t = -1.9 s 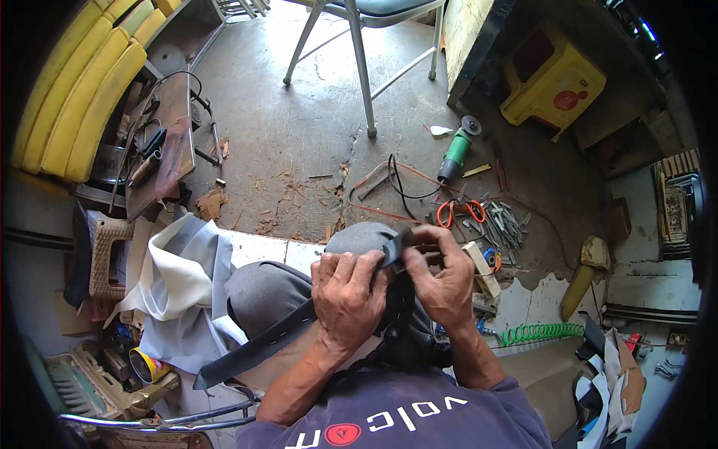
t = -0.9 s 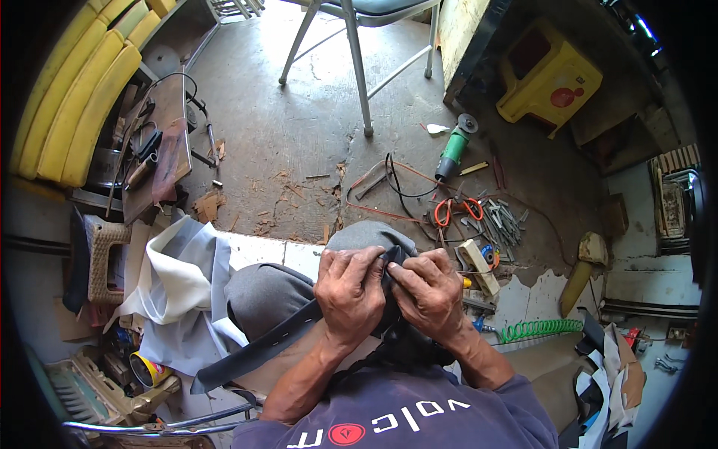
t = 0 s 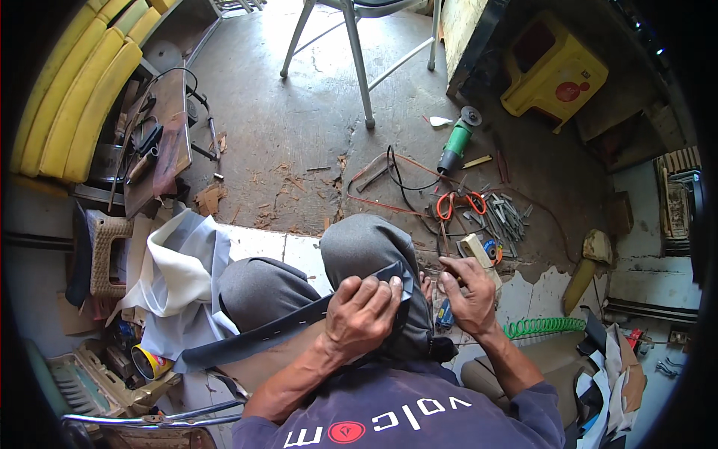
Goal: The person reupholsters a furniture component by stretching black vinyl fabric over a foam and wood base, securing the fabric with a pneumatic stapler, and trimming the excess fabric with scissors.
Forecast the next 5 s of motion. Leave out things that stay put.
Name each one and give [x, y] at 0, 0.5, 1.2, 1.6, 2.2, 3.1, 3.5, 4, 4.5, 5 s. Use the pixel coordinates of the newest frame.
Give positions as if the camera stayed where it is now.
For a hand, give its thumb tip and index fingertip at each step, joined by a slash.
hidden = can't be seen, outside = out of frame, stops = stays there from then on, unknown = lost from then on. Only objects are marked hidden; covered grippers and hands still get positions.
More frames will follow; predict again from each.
wood and foam panel covered in black vinyl: [286, 354] [296, 350] [281, 235] [269, 234] [264, 238] [269, 235] [270, 234] [280, 243] [277, 246] [272, 260]
blue pneumatic stapler: [447, 312] [447, 312] [447, 312] [447, 312] [454, 308] [450, 313] [451, 309] [487, 293] [453, 318] [456, 313]
left hand: [389, 301]/[396, 280] [402, 327]/[413, 311] [391, 298]/[406, 281] [381, 302]/[389, 280] [381, 309]/[382, 292] [378, 312]/[381, 299] [380, 313]/[382, 302] [407, 303]/[397, 303] [394, 289]/[389, 293] [395, 285]/[390, 287]
right hand: [442, 277]/[441, 262] [409, 298]/[407, 290] [413, 273]/[407, 270] [408, 271]/[402, 268] [460, 324]/[464, 299] [463, 311]/[443, 294] [464, 306]/[447, 282] [480, 307]/[481, 271] [450, 332]/[452, 297] [450, 333]/[451, 298]

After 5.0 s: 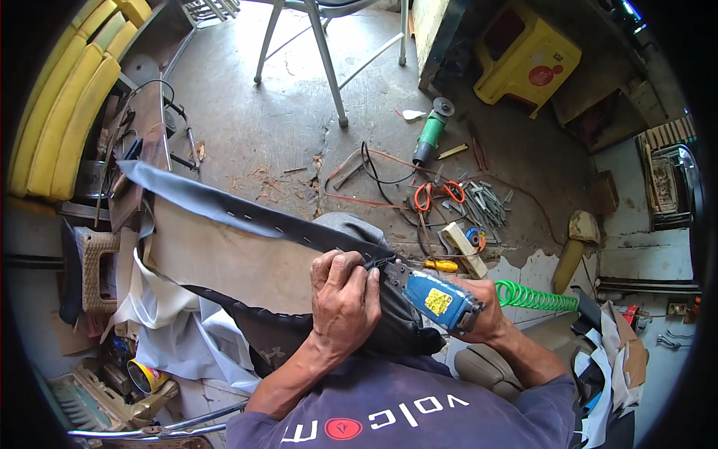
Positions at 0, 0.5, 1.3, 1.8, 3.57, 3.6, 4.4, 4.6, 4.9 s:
wood and foam panel covered in black vinyl: [249, 258] [248, 267] [240, 264] [62, 272] [264, 317] [266, 316] [266, 312] [276, 312] [349, 329]
blue pneumatic stapler: [438, 299] [429, 298] [439, 305] [434, 277] hidden hidden hidden hidden hidden
left hand: [372, 275]/[366, 277] [365, 282]/[363, 274] [363, 279]/[362, 271] [36, 320]/[32, 310] [208, 239]/[203, 220] [210, 237]/[209, 224] [211, 208]/[233, 221] [243, 197]/[268, 215] [365, 202]/[353, 204]
right hand: [434, 320]/[431, 284] [427, 322]/[424, 291] [427, 326]/[432, 296] [442, 288]/[444, 270] [219, 229]/[215, 215] [219, 228]/[216, 216] [222, 210]/[224, 199] [259, 161]/[263, 149] [409, 113]/[365, 126]

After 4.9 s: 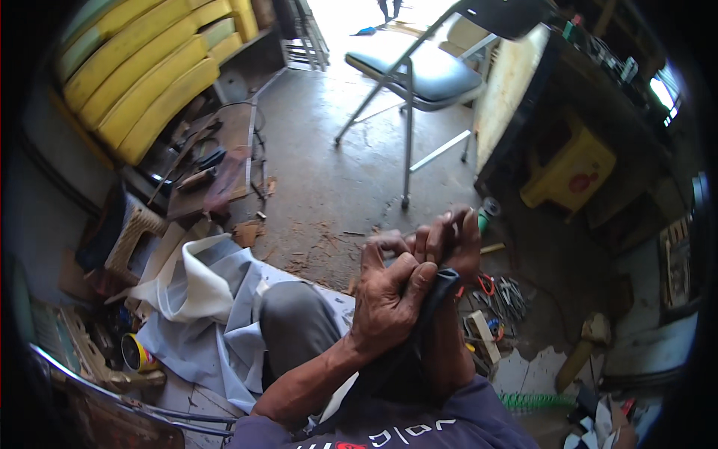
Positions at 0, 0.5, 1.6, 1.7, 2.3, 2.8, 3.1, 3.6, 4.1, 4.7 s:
wood and foam panel covered in black vinyl: [395, 365] [382, 335] [360, 335] [359, 334] [355, 337] [354, 344] [350, 347] [349, 344] stops
blue pneumatic stapler: hidden [452, 370] [477, 336] [470, 329] [476, 343] [451, 356] [446, 353] [429, 373] [424, 381] [406, 397]
left hand: [434, 272]/[422, 272] [446, 294]/[434, 294] [422, 297]/[409, 296] [422, 299]/[411, 299] [421, 322]/[404, 311] [412, 327]/[405, 318] [403, 334]/[400, 320] [398, 332]/[393, 321] [379, 358]/[374, 356] [376, 356]/[373, 353]
right hand: [475, 215]/[445, 218] [446, 346]/[449, 345] [471, 348]/[475, 322] [466, 350]/[470, 324] [470, 361]/[475, 333] [446, 371]/[455, 338] [441, 371]/[451, 341] [426, 385]/[439, 362] [416, 395]/[426, 366] [401, 405]/[413, 387]

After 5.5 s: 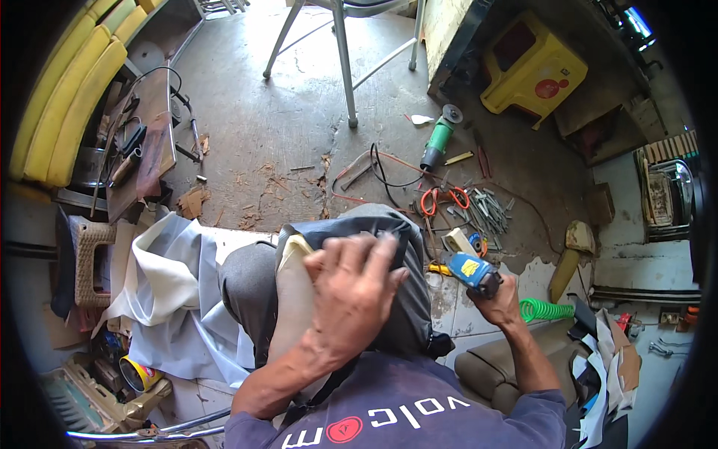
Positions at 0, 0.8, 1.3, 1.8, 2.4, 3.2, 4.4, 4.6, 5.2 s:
wood and foam panel covered in black vinyl: [316, 309] [321, 316] [319, 317] [323, 316] [311, 279] stops
blue pneumatic stapler: [473, 273] [487, 258] [462, 259] [492, 247] [521, 226] [490, 207] [453, 217] [451, 218] [462, 243]
strip of staples: hidden hidden hidden hidden hidden hidden [464, 224] [479, 219] [478, 214]
left hand: [393, 275]/[391, 253] [397, 260]/[399, 254] [398, 267]/[396, 260] [402, 273]/[403, 264] [463, 309]/[473, 262] [455, 265]/[437, 261] [459, 258]/[446, 260] [455, 267]/[442, 262] [457, 290]/[442, 265]
right hand: [468, 291]/[475, 285] [485, 274]/[477, 237] [483, 263]/[450, 234] [488, 263]/[474, 230] [513, 240]/[512, 247] [499, 207]/[487, 196] [466, 226]/[469, 225] [486, 223]/[484, 226] [476, 229]/[479, 228]

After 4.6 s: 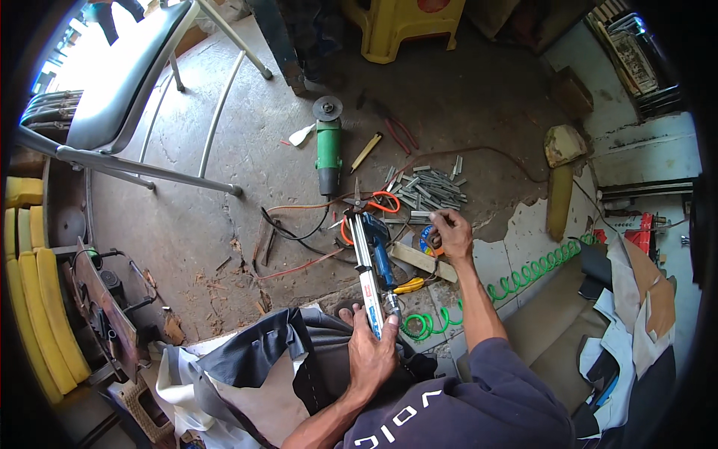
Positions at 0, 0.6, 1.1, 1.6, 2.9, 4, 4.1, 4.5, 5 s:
wood and foam panel covered in black vinyl: [267, 391] [267, 391] [267, 391] [267, 391] [267, 391] [297, 404] [296, 401] [283, 392] [277, 317]
blue pneumatic stapler: [371, 258] [396, 280] [394, 266] [386, 270] [386, 269] [483, 209] [476, 203] [476, 182] [496, 167]
strip of staples: [422, 214] [398, 243] hidden hidden hidden hidden hidden hidden hidden
strip of staples: hidden hidden [429, 169] [427, 168] [409, 226] hidden hidden hidden hidden
left hand: [392, 319]/[380, 313] [405, 339]/[381, 316] [399, 335]/[375, 315] [399, 335]/[377, 319] [401, 342]/[381, 322] [260, 434]/[256, 420] [257, 431]/[252, 414] [242, 412]/[236, 386] [224, 362]/[203, 332]
right hand: [431, 217]/[432, 217] [403, 265]/[405, 261] [434, 175]/[434, 169] [436, 177]/[439, 173] [406, 246]/[409, 233] [473, 257]/[498, 213] [471, 249]/[493, 197] [488, 207]/[490, 174] [469, 188]/[482, 178]

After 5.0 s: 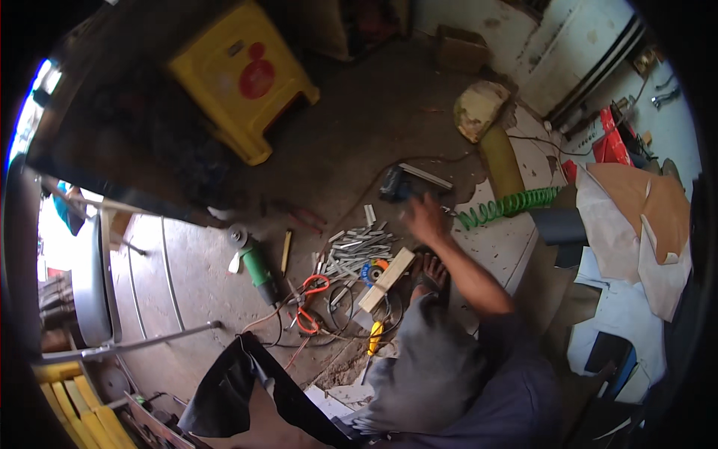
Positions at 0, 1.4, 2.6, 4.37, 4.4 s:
wood and foam panel covered in black vinyl: [258, 413] [350, 268] [386, 247] [196, 256] [180, 270]
cream power strip: [386, 280] [386, 280] [431, 138] [430, 132] [430, 132]
white plug with cord: hidden [539, 140] [449, 127] [457, 130] [457, 130]
left hand: [228, 448]/[216, 434] [313, 270]/[306, 277] [425, 131]/[424, 130] [291, 277]/[263, 228] [282, 287]/[254, 235]
right hand: [401, 219]/[411, 200] [540, 139]/[546, 138] [460, 123]/[463, 132] [266, 176]/[252, 176] [254, 182]/[241, 180]

